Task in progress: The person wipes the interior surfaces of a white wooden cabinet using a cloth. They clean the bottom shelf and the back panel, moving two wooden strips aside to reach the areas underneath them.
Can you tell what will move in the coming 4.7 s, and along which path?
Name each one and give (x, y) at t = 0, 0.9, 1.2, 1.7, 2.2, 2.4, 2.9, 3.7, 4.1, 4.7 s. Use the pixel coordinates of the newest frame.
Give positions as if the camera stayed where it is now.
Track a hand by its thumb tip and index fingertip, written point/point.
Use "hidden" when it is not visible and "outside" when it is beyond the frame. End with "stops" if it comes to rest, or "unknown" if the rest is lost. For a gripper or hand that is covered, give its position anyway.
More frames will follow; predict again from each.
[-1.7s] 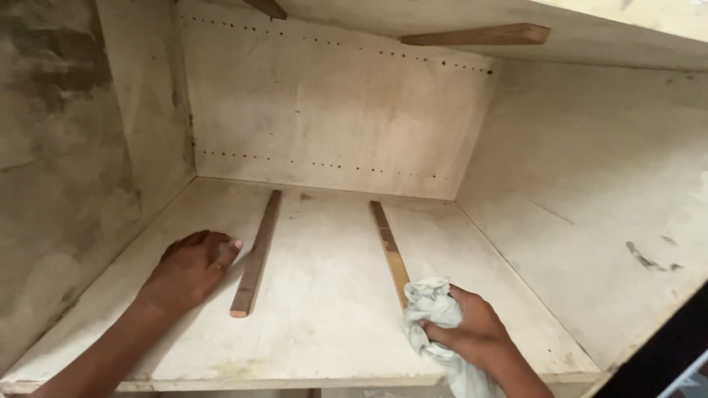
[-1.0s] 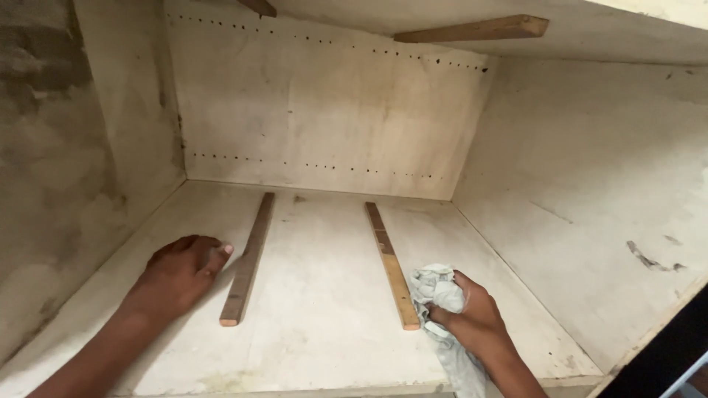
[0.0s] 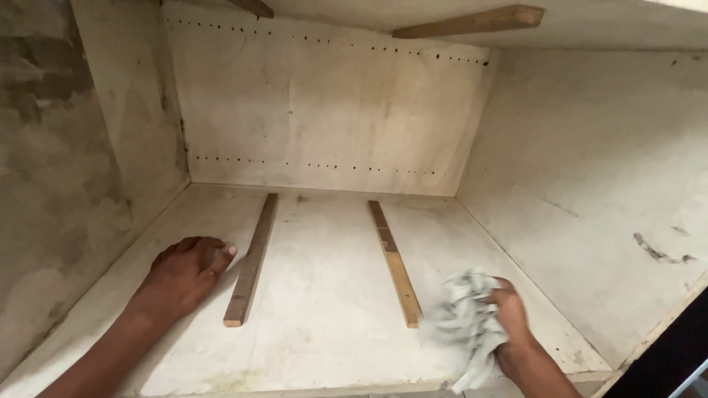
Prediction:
light grey cloth: (467, 318) (430, 311) (416, 317) (397, 285) (391, 258) (390, 254) (387, 249) (381, 219) (375, 206) (377, 229)
right hand: (477, 296)/(460, 285) (438, 291)/(438, 280) (411, 334)/(397, 291) (383, 287)/(388, 257) (381, 255)/(386, 230) (380, 250)/(386, 226) (378, 245)/(384, 222) (369, 208)/(378, 194) (368, 197)/(374, 188) (380, 228)/(373, 213)

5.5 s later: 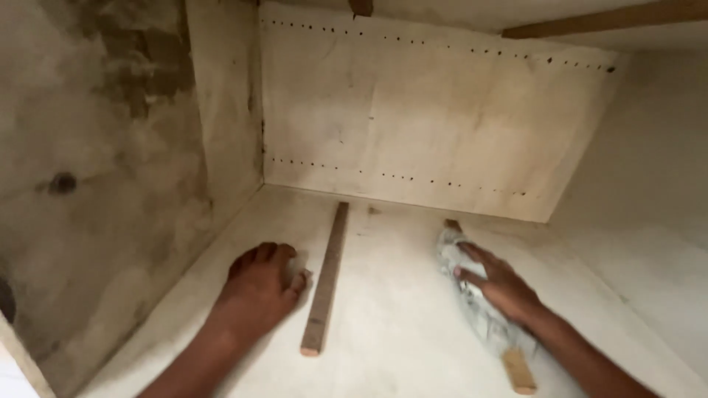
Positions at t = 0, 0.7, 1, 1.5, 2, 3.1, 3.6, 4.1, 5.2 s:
light grey cloth: (465, 279) (446, 243) (445, 246) (468, 319) outside (334, 281) (317, 332) (335, 233) (302, 330)
left hand: (304, 276)/(290, 256) (300, 271)/(288, 251) (301, 272)/(287, 251) (300, 280)/(284, 256) (298, 277)/(281, 254) (335, 312)/(354, 267) (338, 370)/(300, 313) (353, 248)/(329, 213) (314, 397)/(301, 332)
right hand: (454, 270)/(460, 243) (440, 230)/(443, 215) (442, 235)/(443, 216) (469, 324)/(461, 293) (342, 365)/(348, 318) (371, 250)/(372, 224) (496, 336)/(498, 294) (470, 312)/(474, 277) (469, 311)/(470, 276)

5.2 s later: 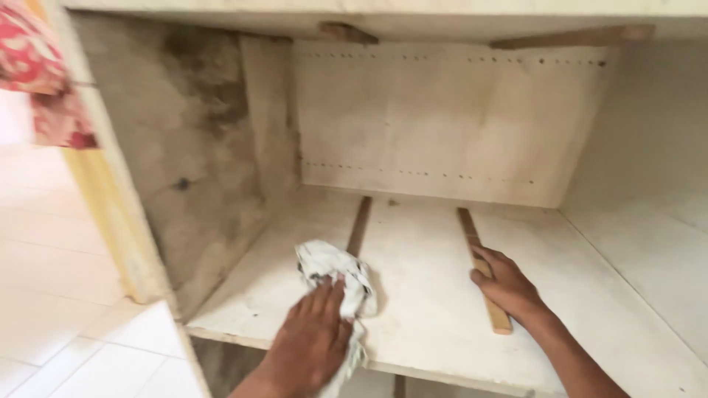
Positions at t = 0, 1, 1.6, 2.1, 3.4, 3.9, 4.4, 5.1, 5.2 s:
light grey cloth: (337, 279) (368, 194) (355, 256) (357, 257) (345, 268) (361, 232) (372, 198) (342, 286) (345, 286)
left hand: (347, 322)/(337, 281) (375, 208)/(376, 209) (360, 284)/(360, 251) (365, 276)/(363, 246) (350, 304)/(350, 269) (367, 253)/(365, 227) (379, 214)/(379, 192) (347, 317)/(345, 279) (351, 315)/(349, 278)
right hand: (470, 272)/(473, 246) (469, 269)/(469, 251) (474, 271)/(464, 256) (478, 272)/(469, 261) (471, 276)/(462, 262) (472, 276)/(465, 264) (477, 280)/(467, 268) (472, 283)/(460, 271) (474, 284)/(463, 273)

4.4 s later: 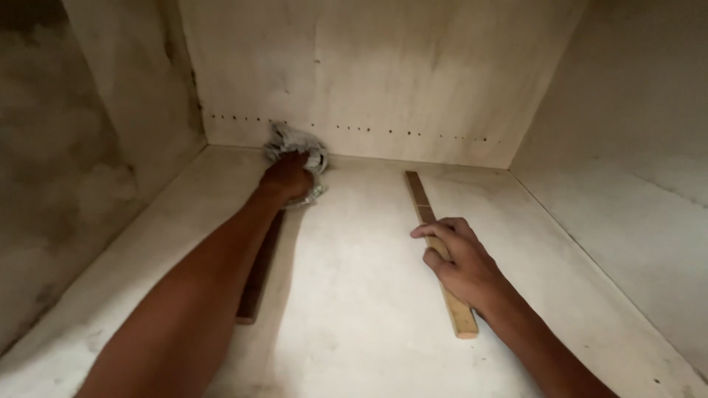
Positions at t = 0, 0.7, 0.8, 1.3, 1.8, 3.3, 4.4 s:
light grey cloth: (301, 157) (256, 283) (260, 282) (291, 189) (302, 163) (286, 169) (288, 164)
left hand: (311, 177)/(310, 150) (265, 325)/(261, 272) (270, 321)/(267, 269) (301, 206)/(294, 176) (309, 182)/(306, 155) (294, 188)/(290, 158) (288, 167)/(287, 154)
right hand: (430, 254)/(418, 240) (424, 259)/(410, 244) (427, 260)/(414, 246) (427, 260)/(413, 245) (435, 259)/(419, 244) (415, 267)/(410, 251) (401, 229)/(406, 225)

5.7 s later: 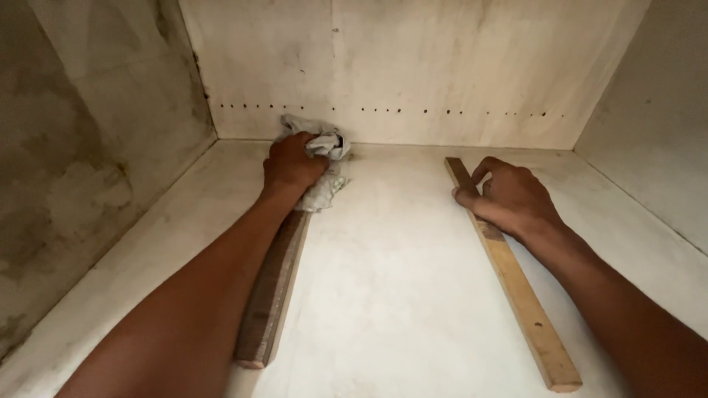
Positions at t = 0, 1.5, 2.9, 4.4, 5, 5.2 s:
right hand: (455, 199)/(477, 188) (456, 196)/(478, 193) (465, 194)/(476, 191) (472, 189)/(479, 188) stops

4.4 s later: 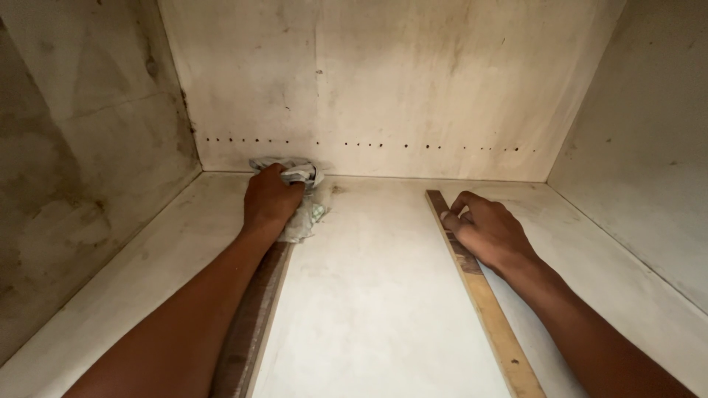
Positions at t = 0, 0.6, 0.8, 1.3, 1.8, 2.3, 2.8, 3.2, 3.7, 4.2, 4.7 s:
right hand: (446, 220)/(454, 218) (447, 220)/(454, 218) (446, 217)/(455, 218) (450, 217)/(456, 218) (452, 218)/(454, 218) (459, 219)/(451, 208) (457, 224)/(448, 211) (456, 225)/(446, 210) (468, 234)/(447, 201) (452, 219)/(462, 170) (445, 221)/(455, 178)

